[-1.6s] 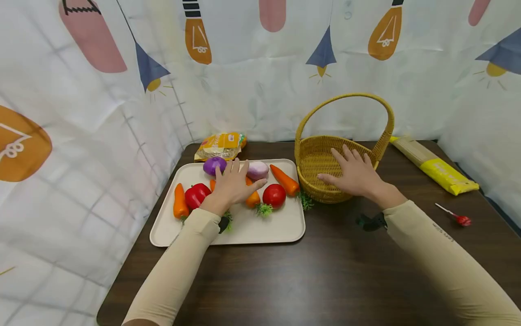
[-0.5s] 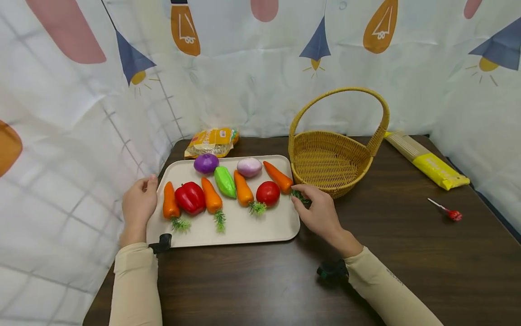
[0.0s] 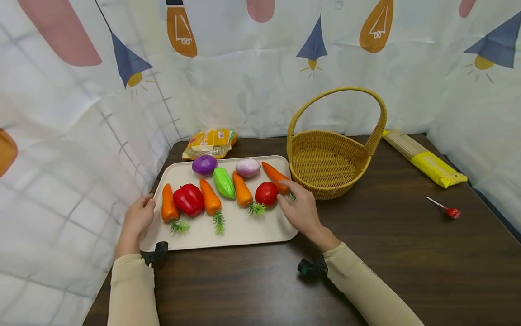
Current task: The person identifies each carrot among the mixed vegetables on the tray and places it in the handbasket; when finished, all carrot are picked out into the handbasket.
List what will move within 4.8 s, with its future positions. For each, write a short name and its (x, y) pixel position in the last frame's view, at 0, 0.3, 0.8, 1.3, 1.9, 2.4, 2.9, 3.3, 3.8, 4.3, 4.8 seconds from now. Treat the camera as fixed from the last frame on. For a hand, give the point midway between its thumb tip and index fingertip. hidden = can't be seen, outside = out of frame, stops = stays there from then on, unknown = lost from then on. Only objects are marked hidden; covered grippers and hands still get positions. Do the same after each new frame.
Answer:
orange toy carrot with green leaves: (277, 178) (275, 177) (276, 176) (274, 178) (273, 180) (276, 179) (274, 172) (278, 166) (291, 166) (310, 165) (328, 157)
right hand: (271, 190) (270, 186) (272, 182) (270, 182) (271, 186) (273, 186) (273, 180) (278, 174) (293, 171) (317, 168) (336, 160)

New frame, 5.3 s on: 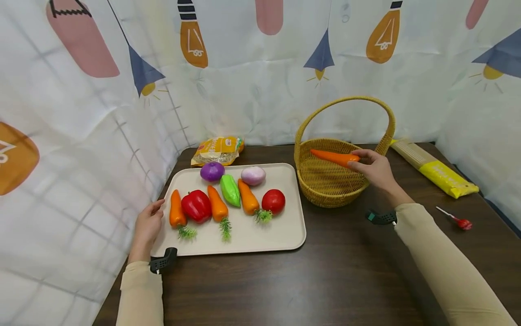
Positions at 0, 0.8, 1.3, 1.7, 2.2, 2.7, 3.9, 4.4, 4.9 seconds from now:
orange toy carrot with green leaves: (338, 158) (333, 158) (331, 158) (329, 168) stops
right hand: (345, 158) (336, 154) (335, 155) (340, 152) (331, 155) (311, 172) (242, 196) (240, 197) (239, 201)

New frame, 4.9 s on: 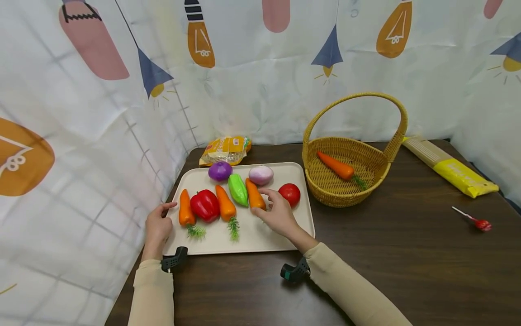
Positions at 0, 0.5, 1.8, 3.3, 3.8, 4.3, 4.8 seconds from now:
orange toy carrot with green leaves: (256, 197) (254, 195) (256, 198) (254, 194) (257, 195) (262, 191) (275, 183)
right hand: (247, 201) (245, 201) (252, 205) (247, 200) (251, 198) (258, 195) (274, 188)

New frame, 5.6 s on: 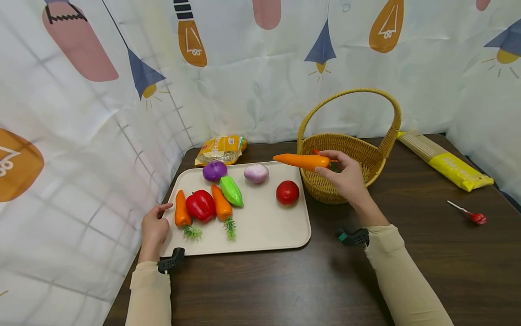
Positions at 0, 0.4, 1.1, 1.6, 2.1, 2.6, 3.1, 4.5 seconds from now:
orange toy carrot with green leaves: (305, 161) (326, 158) (344, 155) (341, 158) (332, 162) (322, 172) stops
right hand: (312, 161) (335, 156) (351, 153) (346, 157) (336, 160) (338, 158) (336, 154) (251, 212)

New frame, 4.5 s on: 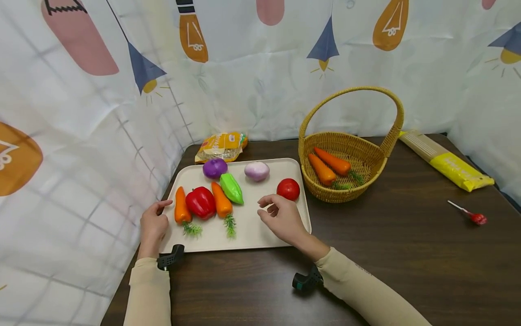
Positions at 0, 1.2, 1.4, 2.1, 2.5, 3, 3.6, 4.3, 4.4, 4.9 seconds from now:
orange toy carrot with green leaves: (222, 201) (222, 201) (222, 202) (230, 211) (236, 214) (234, 213) (233, 214) (230, 212) (230, 212) (237, 212)
right hand: (251, 209) (221, 225) (221, 226) (237, 232) (249, 232) (245, 223) (232, 218) unknown

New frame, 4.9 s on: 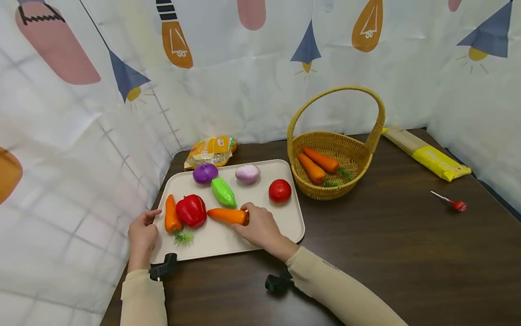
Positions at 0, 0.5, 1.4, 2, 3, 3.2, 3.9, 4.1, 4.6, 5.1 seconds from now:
orange toy carrot with green leaves: (230, 216) (243, 214) (324, 171) (343, 159) (332, 148) (331, 150) (324, 151) stops
right hand: (229, 220) (243, 217) (328, 173) (347, 161) (336, 144) (336, 145) (321, 149) (309, 158) (242, 208) (205, 221)

